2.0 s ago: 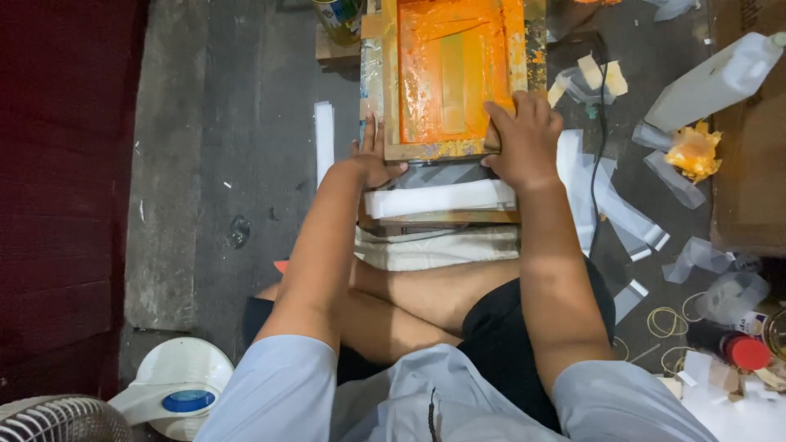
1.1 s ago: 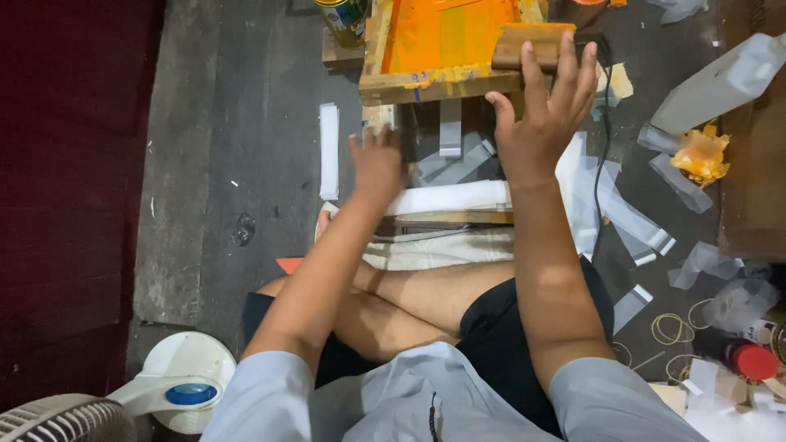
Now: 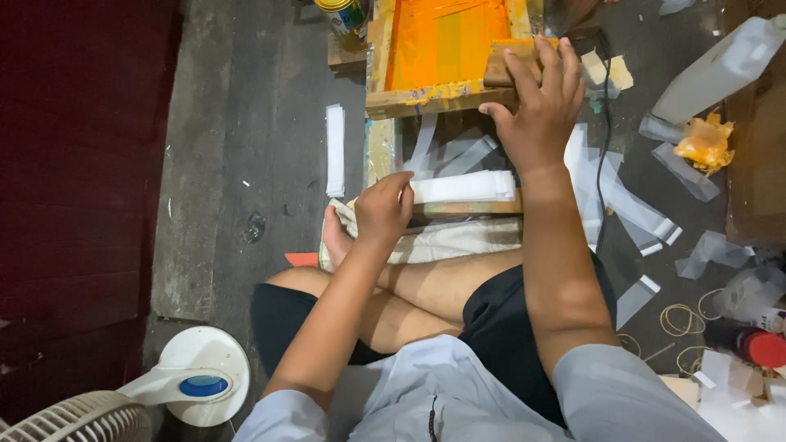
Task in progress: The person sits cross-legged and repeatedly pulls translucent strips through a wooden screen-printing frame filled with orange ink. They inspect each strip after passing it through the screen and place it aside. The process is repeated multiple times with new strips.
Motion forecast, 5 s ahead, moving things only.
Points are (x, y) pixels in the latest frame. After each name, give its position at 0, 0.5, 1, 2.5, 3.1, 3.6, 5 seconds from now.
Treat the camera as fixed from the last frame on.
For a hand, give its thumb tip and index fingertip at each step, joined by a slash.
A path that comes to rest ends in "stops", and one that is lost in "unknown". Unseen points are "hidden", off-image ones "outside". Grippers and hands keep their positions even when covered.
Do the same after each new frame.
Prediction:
wooden screen-printing frame with orange ink: (448, 44) (453, 69) stops
wooden squeegee: (521, 64) (507, 120) hidden (513, 112) stops
translucent strip: (422, 145) (425, 182) (394, 198) (387, 208) (366, 170) (372, 162) (410, 163)
left hand: (402, 185)/(410, 174) (395, 187)/(402, 174) (354, 188)/(363, 182) (355, 189)/(359, 185) (342, 176)/(345, 167) (349, 168)/(351, 162) (359, 161)/(354, 147)
right hand: (486, 100)/(508, 58) (481, 149)/(485, 98) (443, 96)/(460, 42) (503, 224)/(512, 203) (519, 197)/(519, 189) (386, 55)/(383, 20) (485, 153)/(489, 127)

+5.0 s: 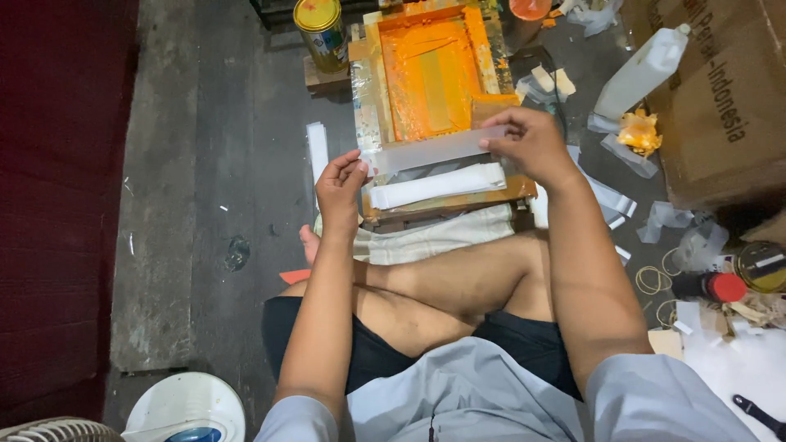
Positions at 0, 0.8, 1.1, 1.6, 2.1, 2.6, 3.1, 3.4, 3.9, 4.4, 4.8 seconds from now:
translucent strip: (432, 150) (473, 158) (438, 147) (413, 148) (413, 155) (413, 160) (418, 152) (427, 159) (421, 157) (402, 162) (396, 154)
left hand: (363, 165)/(356, 153) (397, 184)/(390, 164) (377, 193)/(371, 178) (353, 187)/(352, 182) (358, 189)/(341, 170) (359, 193)/(349, 182) (367, 195)/(360, 185) (377, 197)/(368, 186) (368, 194)/(357, 184) (351, 192)/(340, 182) (337, 180)/(330, 169)
right hand: (486, 144)/(486, 121) (546, 159)/(553, 149) (504, 137)/(504, 126) (458, 143)/(463, 135) (465, 131)/(465, 118) (466, 132)/(465, 125) (458, 127)/(455, 126) (408, 168)/(407, 160) (426, 144)/(427, 138) (446, 127)/(444, 127) (447, 124)/(442, 120)

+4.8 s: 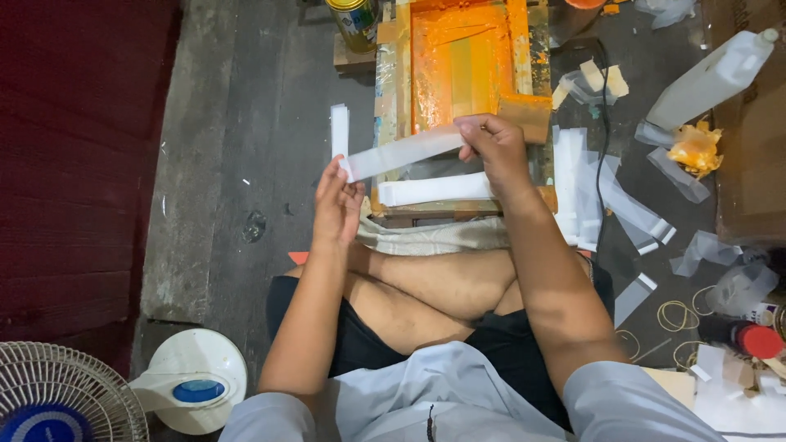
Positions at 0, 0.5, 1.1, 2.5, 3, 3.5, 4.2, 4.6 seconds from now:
translucent strip: (408, 151) (412, 135) (438, 136) (448, 132) (440, 136) stops
left hand: (345, 172)/(341, 158) (415, 139)/(412, 108) (451, 120)/(453, 94) (379, 143)/(376, 144) (374, 150)/(372, 148) (374, 152)/(376, 150) (374, 144)/(376, 148) (376, 155)/(360, 156)
right hand: (463, 125)/(459, 120) (475, 122)/(468, 114) (471, 127)/(469, 121) (512, 110)/(511, 105) (507, 115)/(504, 109) (505, 115)/(499, 115) (505, 115)/(504, 121) (496, 122)/(505, 116)

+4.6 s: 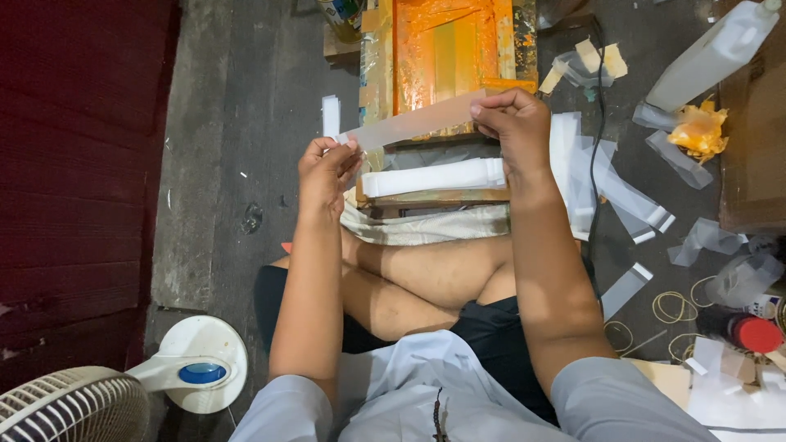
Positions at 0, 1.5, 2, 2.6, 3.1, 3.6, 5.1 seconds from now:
translucent strip: (413, 123) (408, 126) (430, 112) (436, 112) (463, 126) (458, 119) (384, 185)
left hand: (354, 145)/(338, 146) (440, 106)/(441, 78) (377, 111)/(378, 84) (378, 113)/(386, 85) (422, 123)/(415, 93) (392, 121)/(390, 90) (312, 217)/(315, 212)
right hand: (472, 108)/(482, 102) (460, 115)/(467, 108) (499, 100)/(508, 96) (506, 101)/(478, 74) (432, 123)/(426, 84) (457, 105)/(456, 68) (439, 152)/(429, 132)

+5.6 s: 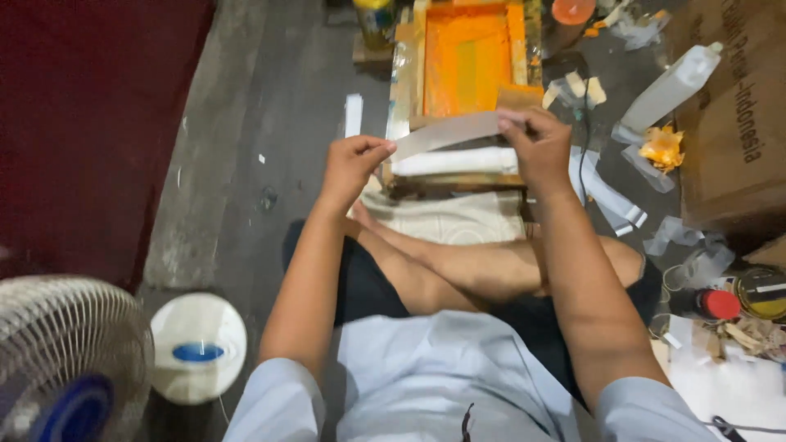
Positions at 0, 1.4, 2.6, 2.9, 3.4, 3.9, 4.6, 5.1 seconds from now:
translucent strip: (448, 130) (357, 112) (348, 122) hidden hidden hidden hidden hidden
left hand: (393, 146)/(392, 143) (352, 155)/(353, 145) (362, 150)/(349, 147) (353, 154)/(339, 146) (366, 150)/(358, 134) (399, 140)/(398, 124) (410, 160)/(408, 138) (417, 178)/(414, 155)
right hand: (497, 123)/(502, 112) (363, 74)/(353, 74) (361, 85)/(354, 59) (478, 71)/(476, 43) (531, 120)/(528, 94) (570, 146)/(573, 111) (516, 137)/(513, 119) (489, 162)/(485, 142)

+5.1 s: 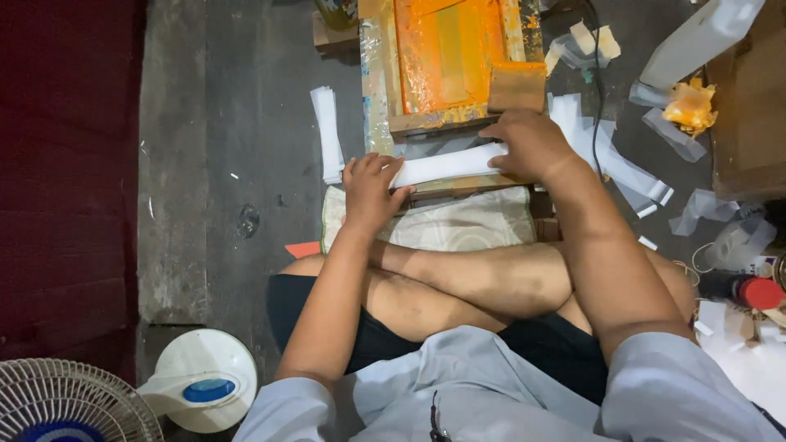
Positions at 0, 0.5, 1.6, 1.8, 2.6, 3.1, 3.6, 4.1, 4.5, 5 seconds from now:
translucent strip: (448, 165) (444, 167) (444, 158) (442, 155) (430, 139) (418, 119) (410, 149) (426, 125) (438, 118) (460, 122)
left hand: (409, 188)/(402, 161) (403, 187)/(397, 163) (410, 184)/(396, 159) (402, 182)/(390, 157) (367, 154)/(357, 131) (436, 132)/(426, 84) (438, 141)/(446, 114) (381, 116)/(391, 95) (373, 122)/(386, 98) (387, 128)/(403, 105)
right hand: (491, 160)/(484, 135) (491, 172)/(484, 150) (492, 160)/(485, 133) (487, 156)/(478, 126) (496, 129)/(490, 118) (491, 116)/(491, 102) (448, 147)/(446, 134) (494, 119)/(492, 109) (506, 103)/(502, 96) (464, 145)/(459, 82)

